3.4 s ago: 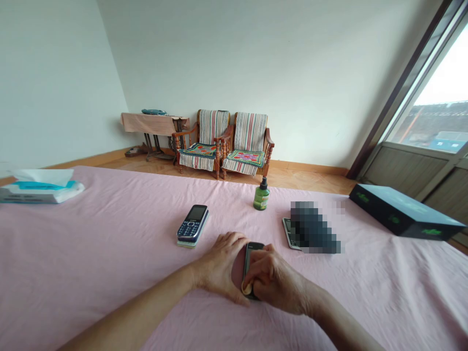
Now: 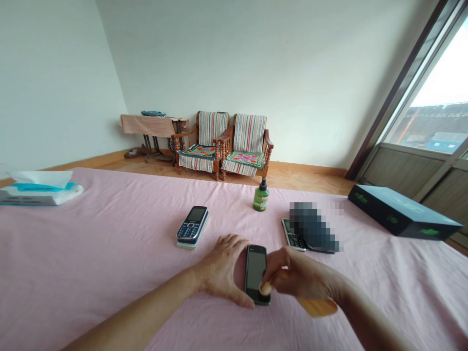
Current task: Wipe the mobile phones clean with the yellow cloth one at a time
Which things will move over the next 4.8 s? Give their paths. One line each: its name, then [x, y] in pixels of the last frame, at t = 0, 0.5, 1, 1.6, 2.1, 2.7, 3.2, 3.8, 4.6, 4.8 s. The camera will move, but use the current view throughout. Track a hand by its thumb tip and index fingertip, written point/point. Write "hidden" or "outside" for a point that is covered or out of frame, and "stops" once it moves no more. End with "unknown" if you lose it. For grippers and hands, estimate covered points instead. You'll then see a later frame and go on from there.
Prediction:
yellow cloth: [316, 306] [252, 249] [302, 296] [264, 264] [315, 314] [256, 254] [257, 255] [258, 249] [253, 256] [255, 263]
right hand: [272, 285]/[262, 295] [262, 255]/[256, 262] [268, 249]/[267, 263] [276, 269]/[272, 282] [271, 277]/[273, 300] [269, 261]/[255, 266] [271, 269]/[255, 258] [269, 262]/[258, 260] [264, 267]/[253, 271] [266, 272]/[255, 280]

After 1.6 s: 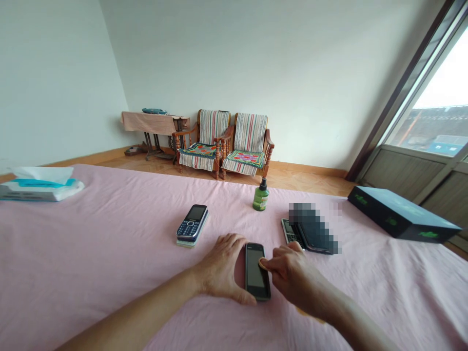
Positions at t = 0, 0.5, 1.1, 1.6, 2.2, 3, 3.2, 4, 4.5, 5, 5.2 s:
yellow cloth: [263, 263] [313, 314] [256, 254] [257, 255] [258, 249] [253, 255] [254, 262] [252, 246] [258, 293] [260, 248] [259, 269]
right hand: [275, 268]/[271, 282] [270, 277]/[272, 299] [269, 260]/[255, 265] [270, 269]/[254, 257] [269, 261]/[257, 259] [263, 266]/[252, 270] [266, 272]/[255, 279] [265, 259]/[249, 254] [267, 295]/[259, 316] [262, 255]/[255, 264] [263, 274]/[260, 298]

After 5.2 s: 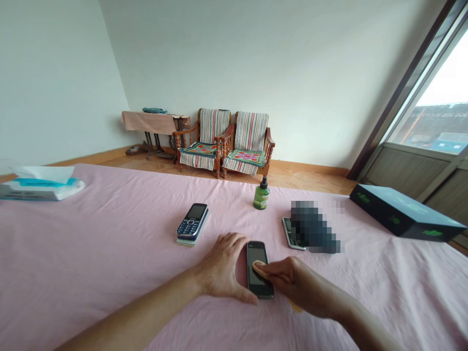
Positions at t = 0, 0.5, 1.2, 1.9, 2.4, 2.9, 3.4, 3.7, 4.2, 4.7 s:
black touchscreen phone: [258, 269] [256, 262] stops
yellow cloth: [259, 268] [267, 279] [258, 280] [253, 282] [261, 281] [269, 283] [259, 285] [257, 285] [254, 280] [263, 281]
left hand: [258, 308]/[255, 243] [257, 301]/[251, 240] [257, 298]/[251, 240] stops
right hand: [263, 273]/[259, 297] [278, 282]/[262, 289] [272, 287]/[256, 300] [269, 288]/[252, 303] [273, 288]/[256, 300] [282, 293]/[270, 310] [279, 293]/[268, 313] [276, 291]/[266, 312] [269, 288]/[250, 300] [279, 285]/[255, 289]

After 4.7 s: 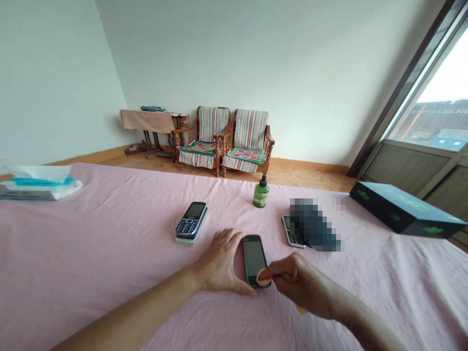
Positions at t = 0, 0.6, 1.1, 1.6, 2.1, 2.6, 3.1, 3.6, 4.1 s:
black touchscreen phone: [256, 260] [255, 260] [255, 259] [255, 260] [254, 257] [249, 249] [249, 256] stops
yellow cloth: [263, 279] [269, 283] [272, 278] [296, 283] [292, 288] [260, 242] [250, 253] [249, 251] [246, 255]
left hand: [255, 295]/[251, 238] [256, 295]/[251, 237] [255, 296]/[251, 237] [255, 295]/[251, 235] [255, 286]/[264, 258] [251, 271]/[255, 249] [246, 263]/[249, 268] [246, 265]/[247, 268] [245, 263]/[242, 272]
right hand: [278, 283]/[254, 288] [284, 286]/[265, 294] [283, 284]/[260, 289] [276, 253]/[267, 261] [267, 245]/[257, 249] [263, 254]/[252, 245] [259, 267]/[244, 260] [259, 268]/[243, 252] [258, 273]/[241, 255]

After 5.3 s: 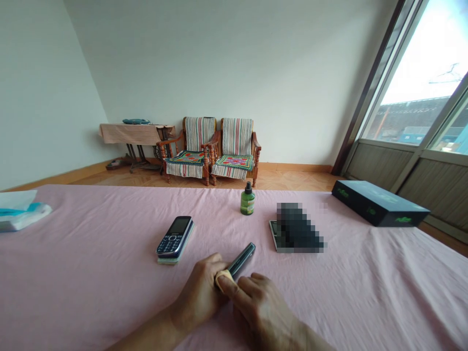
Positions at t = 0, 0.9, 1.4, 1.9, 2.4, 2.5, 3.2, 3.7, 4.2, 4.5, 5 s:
black touchscreen phone: [238, 264] [237, 265] [233, 259] [230, 256] [230, 255] [231, 256] [233, 262] [231, 260] stops
yellow cloth: [223, 280] [273, 284] [271, 289] [264, 298] [262, 298] [265, 299] [255, 244] [246, 249] [250, 247] [239, 259] [244, 254]
left hand: [234, 280]/[230, 293] [232, 279]/[231, 288] [228, 269]/[231, 268] [231, 262]/[225, 266] [231, 261]/[224, 266] [230, 262]/[224, 266] [222, 274]/[223, 276] [227, 267]/[221, 275] stops
right hand: [237, 297]/[218, 282] [255, 253]/[260, 271] [257, 257]/[258, 270] [254, 263]/[245, 260] [255, 262]/[246, 262] [255, 263]/[248, 266] [261, 262]/[250, 241] [255, 272]/[241, 247] [260, 267]/[245, 245] [252, 276]/[235, 259] [254, 271]/[237, 258]

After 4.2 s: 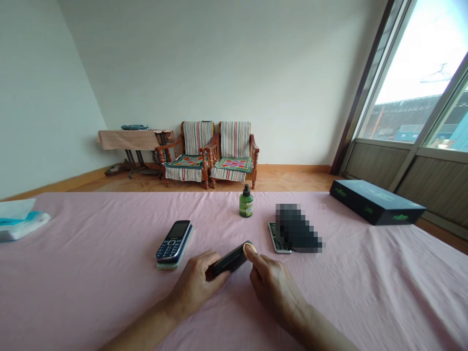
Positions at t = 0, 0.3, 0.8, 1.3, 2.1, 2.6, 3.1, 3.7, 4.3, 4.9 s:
yellow cloth: [249, 250] [238, 262] [243, 257] [247, 252] [251, 244] [273, 293] [275, 286] [269, 289] [258, 287] [256, 287]
left hand: [226, 270]/[220, 278] [228, 269]/[220, 278] [227, 271]/[222, 277] [226, 272]/[221, 279] [226, 272]/[220, 278] [228, 267]/[222, 275] [234, 273]/[237, 252] [231, 273]/[236, 268] [228, 274]/[237, 268] [229, 272]/[235, 273]
right hand: [259, 270]/[244, 248] [252, 278]/[234, 263] [253, 274]/[236, 261] [258, 267]/[242, 256] [257, 266]/[246, 244] [258, 263]/[257, 273] [259, 248]/[263, 267] [256, 249]/[249, 249] [253, 263]/[244, 246] [249, 261]/[240, 246]

